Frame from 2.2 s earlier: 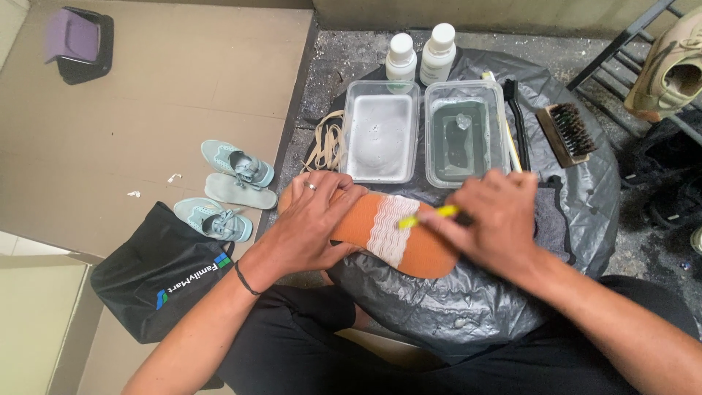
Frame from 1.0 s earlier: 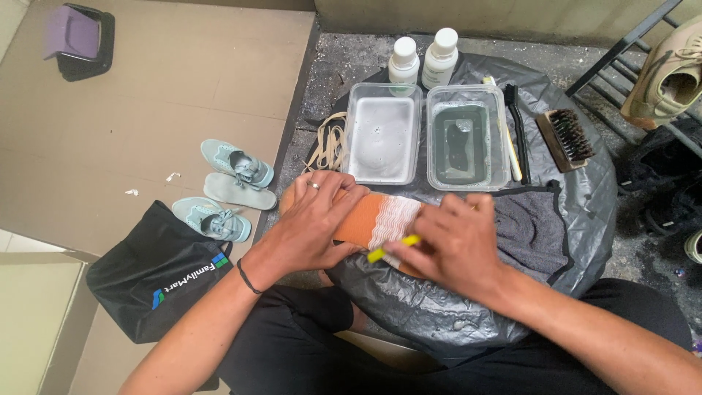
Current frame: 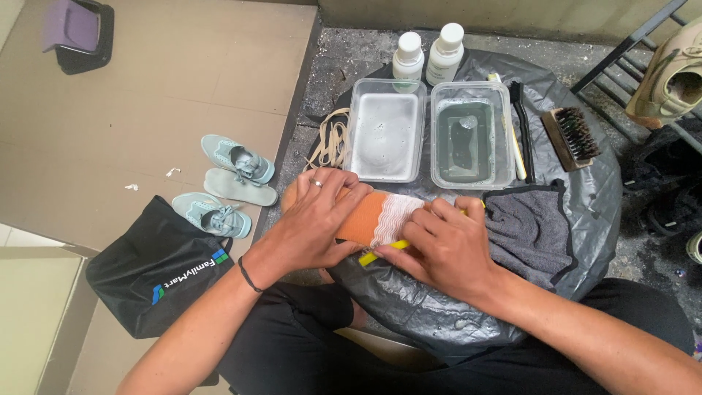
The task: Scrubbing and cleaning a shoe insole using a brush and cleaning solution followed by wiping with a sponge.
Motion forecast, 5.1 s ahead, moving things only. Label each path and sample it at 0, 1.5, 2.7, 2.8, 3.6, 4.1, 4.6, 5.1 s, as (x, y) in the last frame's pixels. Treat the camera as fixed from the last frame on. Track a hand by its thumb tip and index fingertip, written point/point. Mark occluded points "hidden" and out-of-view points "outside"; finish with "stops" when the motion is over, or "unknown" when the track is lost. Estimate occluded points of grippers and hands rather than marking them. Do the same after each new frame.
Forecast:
yellow cleaning brush: (401, 245) (449, 197) (441, 237) (465, 195) (425, 240) (440, 189) (404, 241) (435, 186)
right hand: (379, 245)/(411, 244) (425, 196)/(458, 200) (420, 241)/(447, 237) (443, 193)/(475, 199) (403, 246)/(430, 242) (420, 190)/(452, 193) (381, 241)/(414, 240) (411, 186)/(444, 189)

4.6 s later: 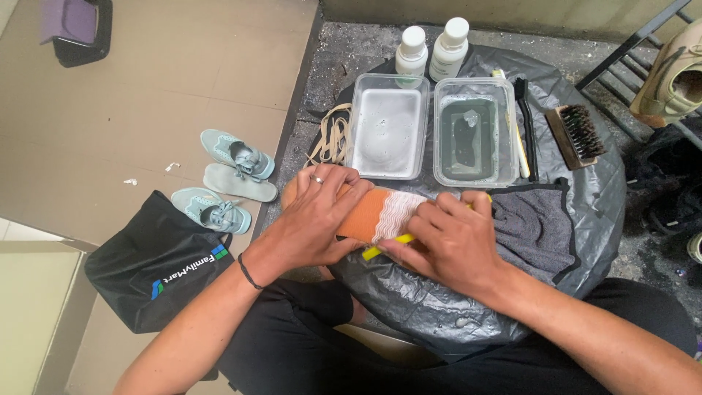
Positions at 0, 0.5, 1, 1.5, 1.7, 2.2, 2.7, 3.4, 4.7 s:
yellow cleaning brush: (405, 239) (437, 184) (409, 237) (448, 189) (424, 238) (454, 205) (440, 233) (442, 217) (417, 215)
right hand: (381, 240)/(415, 239) (412, 184)/(446, 187) (385, 240)/(419, 238) (426, 189)/(460, 195) (403, 239)/(432, 238) (436, 205)/(467, 209) (421, 239)/(448, 235) (423, 224)/(452, 219) (396, 218)/(424, 214)

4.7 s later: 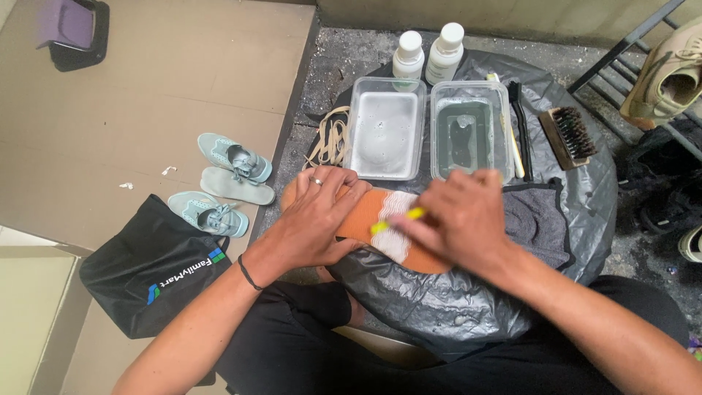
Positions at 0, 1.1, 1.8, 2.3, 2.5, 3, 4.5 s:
yellow cleaning brush: (415, 214) (434, 182) (427, 198) (416, 220) (422, 217) (434, 206) (436, 225)
right hand: (394, 217)/(422, 213) (414, 181)/(447, 187) (408, 199)/(438, 202) (396, 225)/(424, 220) (402, 220)/(432, 219) (415, 210)/(443, 208) (415, 229)/(441, 226)

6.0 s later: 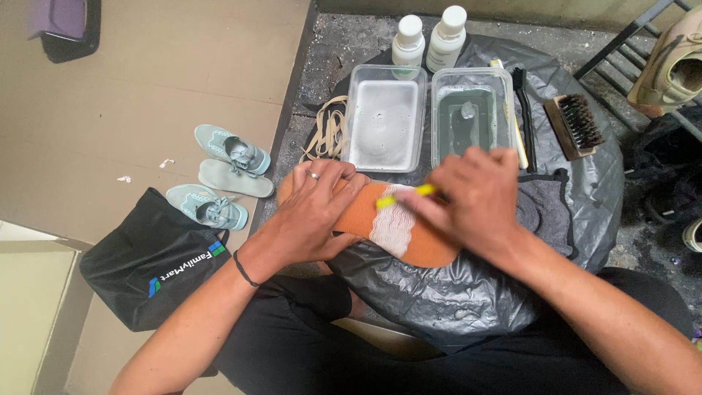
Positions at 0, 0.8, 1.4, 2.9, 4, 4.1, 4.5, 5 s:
yellow cleaning brush: (423, 191) (427, 199) (451, 183) (434, 234) (450, 186) (434, 210) (413, 239) (433, 183)
right hand: (404, 192)/(436, 193) (407, 201)/(439, 203) (430, 182)/(464, 186) (414, 239)/(443, 234) (428, 183)/(461, 190) (410, 209)/(442, 212) (390, 241)/(419, 237) (413, 180)/(444, 186)

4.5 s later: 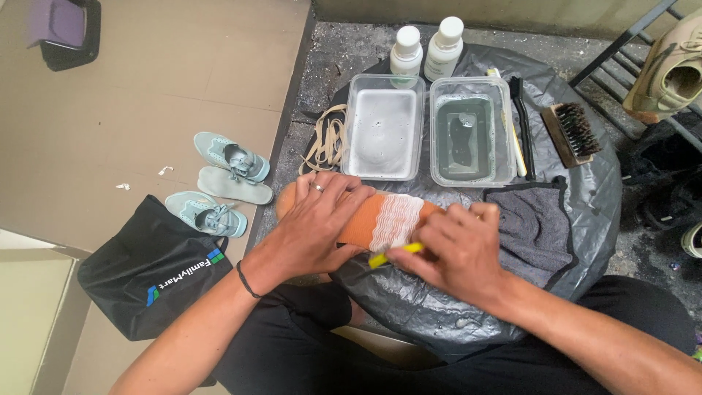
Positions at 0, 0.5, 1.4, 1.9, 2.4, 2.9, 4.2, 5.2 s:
yellow cleaning brush: (412, 248) (432, 193) (425, 220) (434, 221) (448, 208) (441, 222) (430, 213) (411, 227)
right hand: (390, 250)/(419, 247) (412, 190)/(443, 196) (404, 222)/(435, 221) (414, 228)/(443, 224) (426, 214)/(458, 212) (420, 229)/(450, 227) (411, 212)/(442, 216) (392, 228)/(421, 226)

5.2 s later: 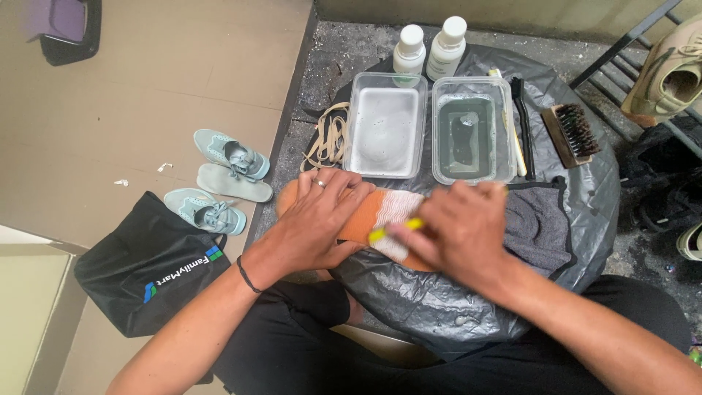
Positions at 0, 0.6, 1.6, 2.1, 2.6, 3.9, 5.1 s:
yellow cleaning brush: (412, 224) (433, 198) (446, 207) (409, 138) (395, 131) (448, 135) (483, 138)
orange shoe insole: (371, 218) (371, 218) (371, 218) (368, 222) (367, 221) (375, 224) (391, 225)
left hand: (358, 248)/(368, 193) (358, 248)/(369, 192) (359, 247)/(370, 191) (357, 249)/(367, 192) (356, 250)/(368, 188) (380, 266)/(381, 185) (397, 219)/(396, 178)
right hand: (393, 224)/(422, 223) (415, 197)/(445, 201) (426, 215)/(454, 215) (419, 138)/(421, 131) (403, 133)/(401, 126) (454, 138)/(451, 127) (508, 251)/(518, 222)

